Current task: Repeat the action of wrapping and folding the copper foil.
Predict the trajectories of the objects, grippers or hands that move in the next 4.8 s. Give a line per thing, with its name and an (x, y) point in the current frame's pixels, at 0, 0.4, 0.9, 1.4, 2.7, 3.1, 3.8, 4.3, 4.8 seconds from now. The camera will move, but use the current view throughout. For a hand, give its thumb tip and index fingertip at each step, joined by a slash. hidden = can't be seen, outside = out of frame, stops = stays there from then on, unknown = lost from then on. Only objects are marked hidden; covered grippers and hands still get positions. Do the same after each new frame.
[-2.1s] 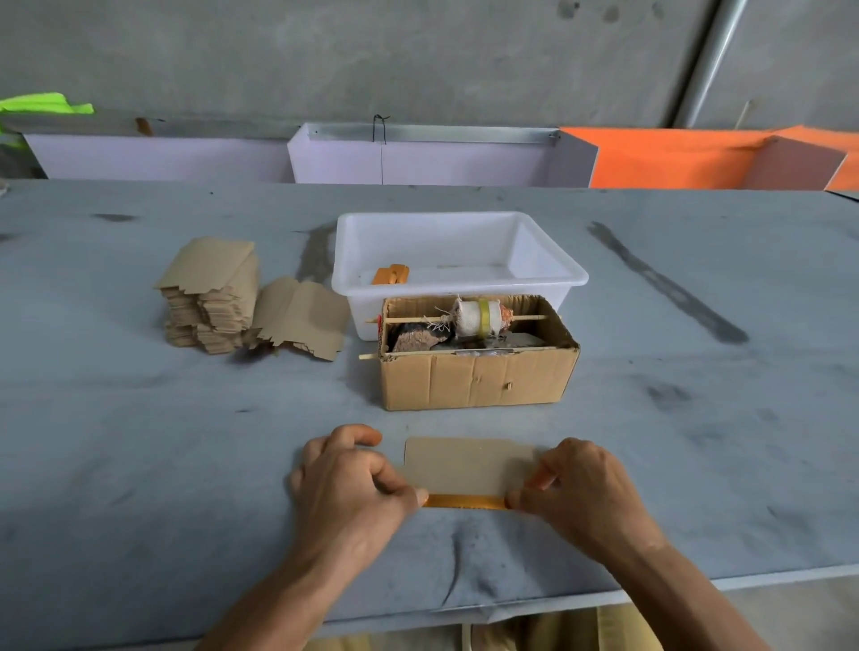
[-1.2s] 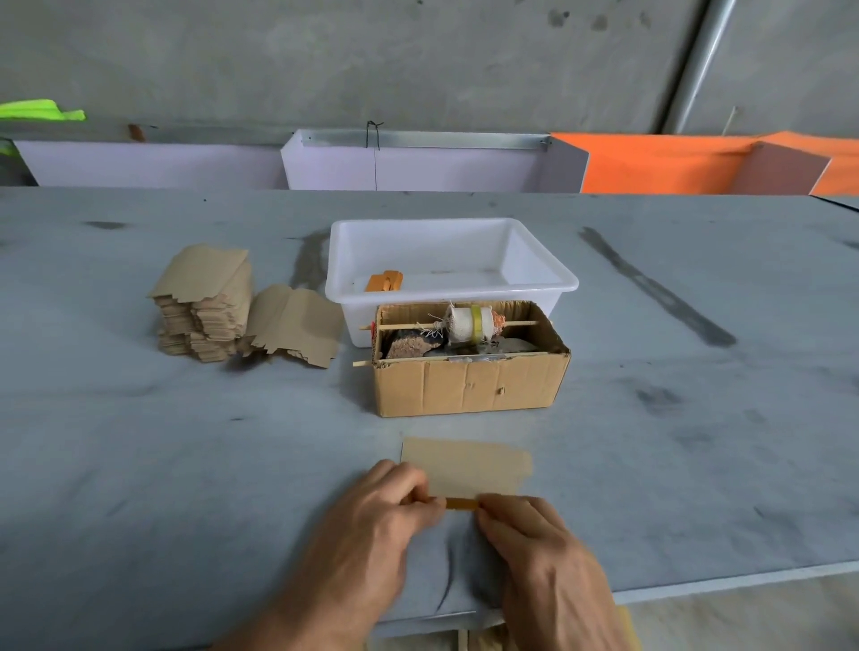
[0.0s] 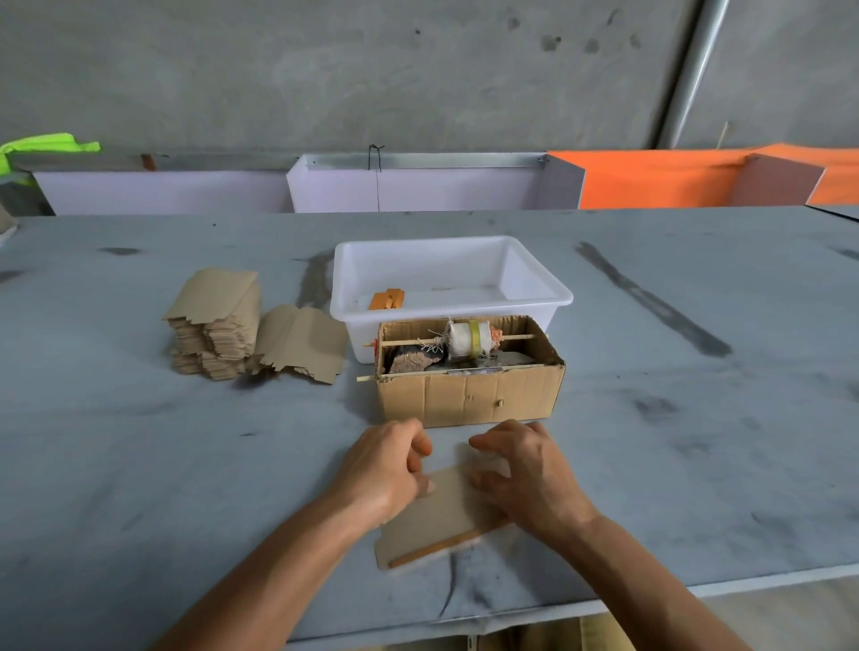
copper foil card with brown backing: (446, 515) (446, 514) (441, 468) (451, 448) (457, 471) (464, 460) (453, 476) (452, 472) (458, 443)
left hand: (436, 477)/(432, 451) (451, 479)/(433, 455) (436, 448)/(433, 430) (439, 425)/(452, 405) (451, 426)/(451, 404) (445, 430)/(452, 406) (441, 440)/(421, 421) (406, 441)/(415, 421) (410, 431)/(411, 416)
right hand: (472, 458)/(463, 426) (464, 458)/(458, 438) (481, 445)/(486, 444) (488, 423)/(486, 417) (482, 419)/(476, 425) (467, 434)/(470, 437) (474, 442)/(473, 438) (509, 441)/(479, 412) (505, 467)/(489, 445)

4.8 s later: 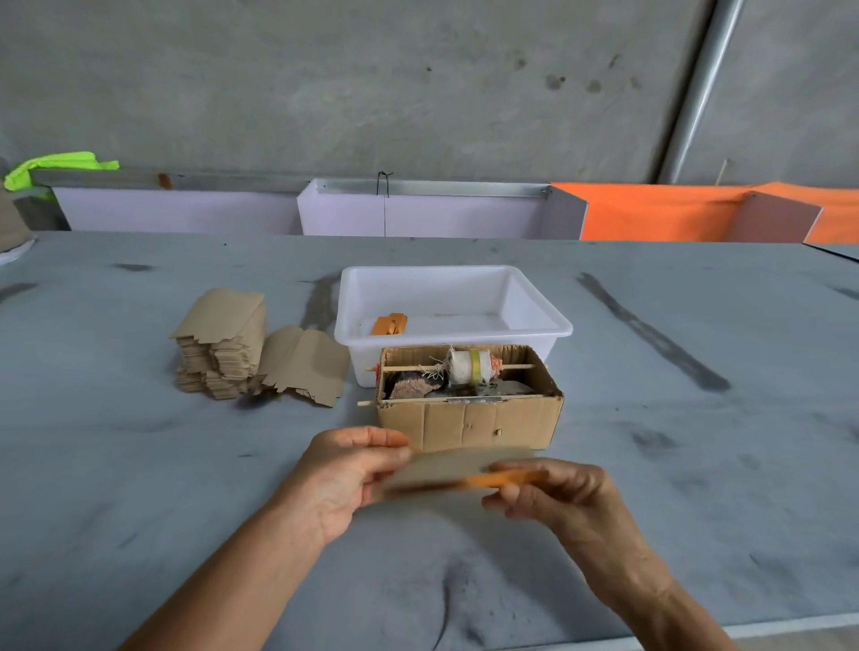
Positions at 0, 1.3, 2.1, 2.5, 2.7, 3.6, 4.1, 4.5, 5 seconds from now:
copper foil card with brown backing: (456, 472) (461, 436) (463, 432) (461, 439) (471, 453) (475, 454) (475, 462) (462, 470) (466, 476)
left hand: (409, 458)/(411, 443) (430, 444)/(427, 449) (433, 440)/(427, 427) (458, 454)/(429, 424) (470, 470)/(442, 434) (440, 481)/(455, 468) (455, 477)/(448, 458) (458, 499)/(457, 460) (449, 504)/(447, 468)
right hand: (503, 499)/(487, 476) (503, 449)/(503, 461) (504, 455)/(523, 439) (498, 454)/(535, 426) (465, 472)/(488, 457) (497, 453)/(480, 461) (479, 469)/(473, 474) (461, 479)/(461, 488) (475, 476)/(486, 480)

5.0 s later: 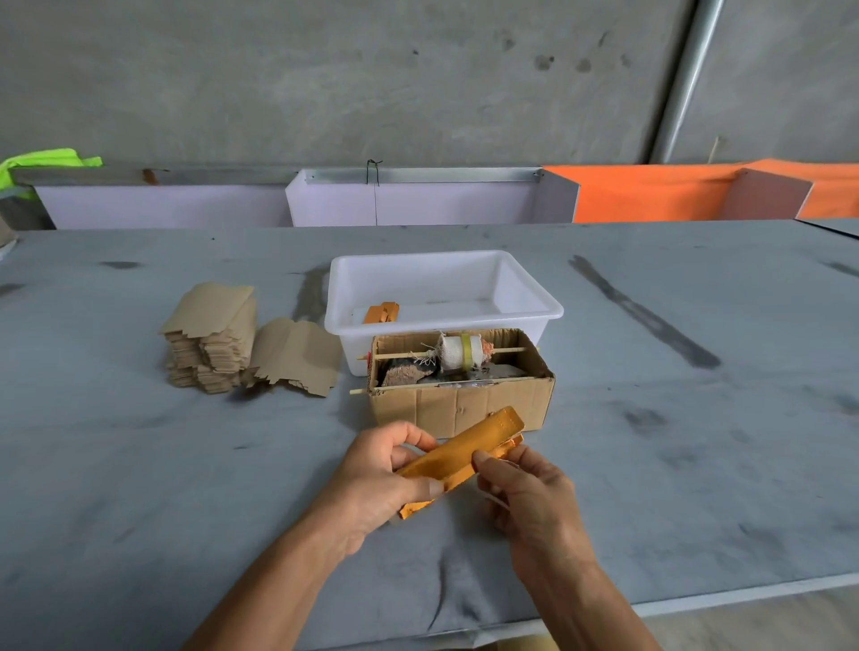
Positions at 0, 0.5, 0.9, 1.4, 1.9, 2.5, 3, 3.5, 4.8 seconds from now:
copper foil card with brown backing: (459, 459) (457, 433) (443, 427) (441, 435) (441, 436) (442, 438) (446, 435) (447, 425) (453, 422)
left hand: (442, 487)/(440, 452) (455, 455)/(443, 444) (433, 440)/(432, 436) (433, 442)/(428, 443) (433, 442)/(432, 444) (433, 442)/(434, 443) (438, 442)/(440, 443) (437, 430)/(437, 429) (446, 429)/(442, 431)
right hand: (468, 459)/(478, 462) (470, 443)/(477, 443) (469, 436)/(473, 437) (473, 352)/(485, 350) (468, 373)/(486, 358) (470, 370)/(483, 349) (471, 367)/(477, 357) (474, 361)/(473, 357) (472, 391)/(490, 385)

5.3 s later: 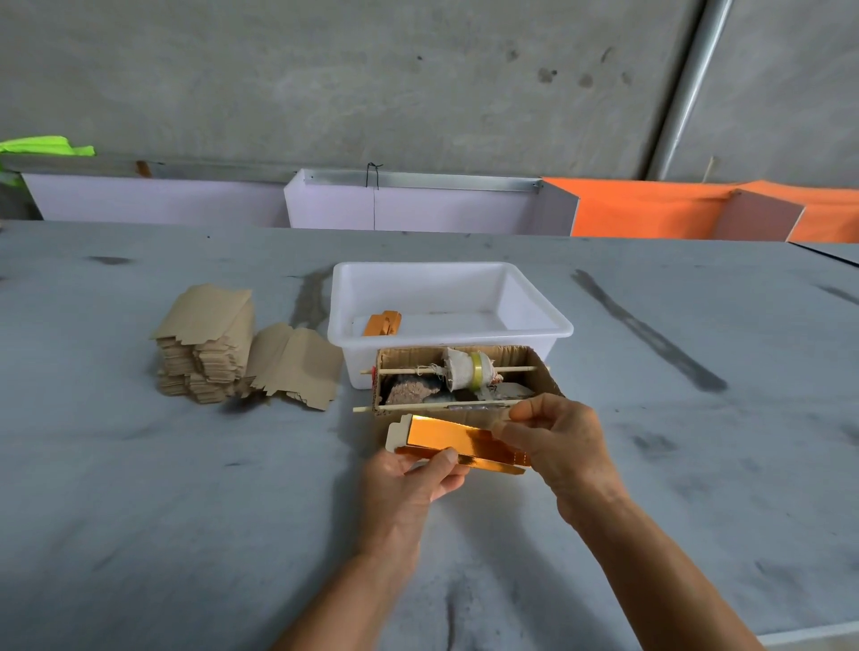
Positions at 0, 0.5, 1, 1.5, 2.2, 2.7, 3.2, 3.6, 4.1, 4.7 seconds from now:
copper foil card with brown backing: (459, 444) (454, 443) (449, 441) (443, 437) (434, 438) (435, 436) (426, 451) (422, 455) (427, 446) (436, 447)
left hand: (454, 451)/(448, 455) (447, 451)/(446, 451) (439, 450)/(438, 443) (440, 444)/(437, 434) (434, 447)/(432, 436) (436, 447)/(439, 442) (448, 443)/(431, 439) (437, 439)/(400, 444) (435, 429)/(409, 432) (445, 430)/(419, 437)
right hand: (490, 421)/(502, 422) (491, 437)/(503, 435) (495, 442)/(511, 440) (464, 452)/(469, 443) (448, 458)/(447, 442) (446, 462)/(446, 443) (442, 476)/(435, 456) (441, 470)/(460, 446) (428, 477)/(470, 456) (438, 471)/(463, 454)

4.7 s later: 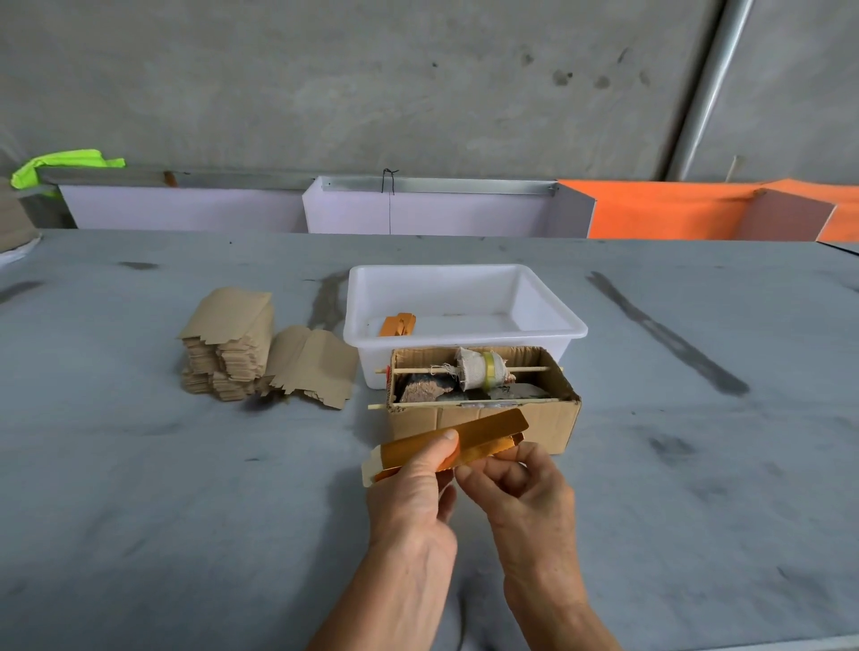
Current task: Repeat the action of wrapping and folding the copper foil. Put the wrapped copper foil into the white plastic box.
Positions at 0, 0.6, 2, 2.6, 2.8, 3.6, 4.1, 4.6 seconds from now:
copper foil card with brown backing: (448, 444) (468, 453) (473, 459) (430, 353) (427, 302) (412, 316) (405, 323) (405, 323)
copper foil card with brown backing: hidden hidden hidden hidden hidden hidden (315, 358) (295, 361)
left hand: (457, 428)/(432, 436) (478, 440)/(453, 445) (446, 460)/(432, 460) (391, 373)/(387, 372) (382, 327)/(392, 329) (306, 362)/(310, 341) (265, 415)/(263, 381) (251, 403)/(248, 381)
right hand: (450, 468)/(475, 452) (478, 475)/(502, 459) (473, 447)/(497, 445) (425, 339)/(437, 348) (415, 322)/(417, 316) (340, 313)/(330, 326) (306, 397)/(309, 390) (297, 467)/(297, 430)

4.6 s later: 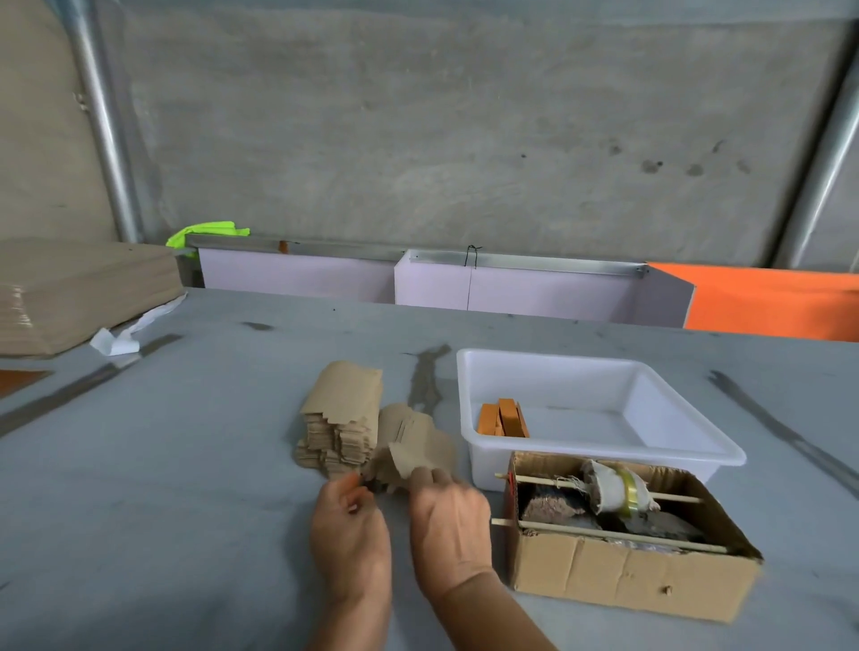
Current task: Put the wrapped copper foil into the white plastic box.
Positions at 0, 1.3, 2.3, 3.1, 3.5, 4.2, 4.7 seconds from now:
copper foil card with brown backing: (419, 456) (650, 529) outside outside outside outside outside
left hand: (365, 493)/(367, 470) (594, 490)/(582, 484) outside outside outside (601, 648)/(597, 617) (602, 650)/(577, 611)
right hand: (410, 581)/(418, 539) (714, 529)/(718, 527) outside outside outside outside/(687, 623) outside/(673, 638)

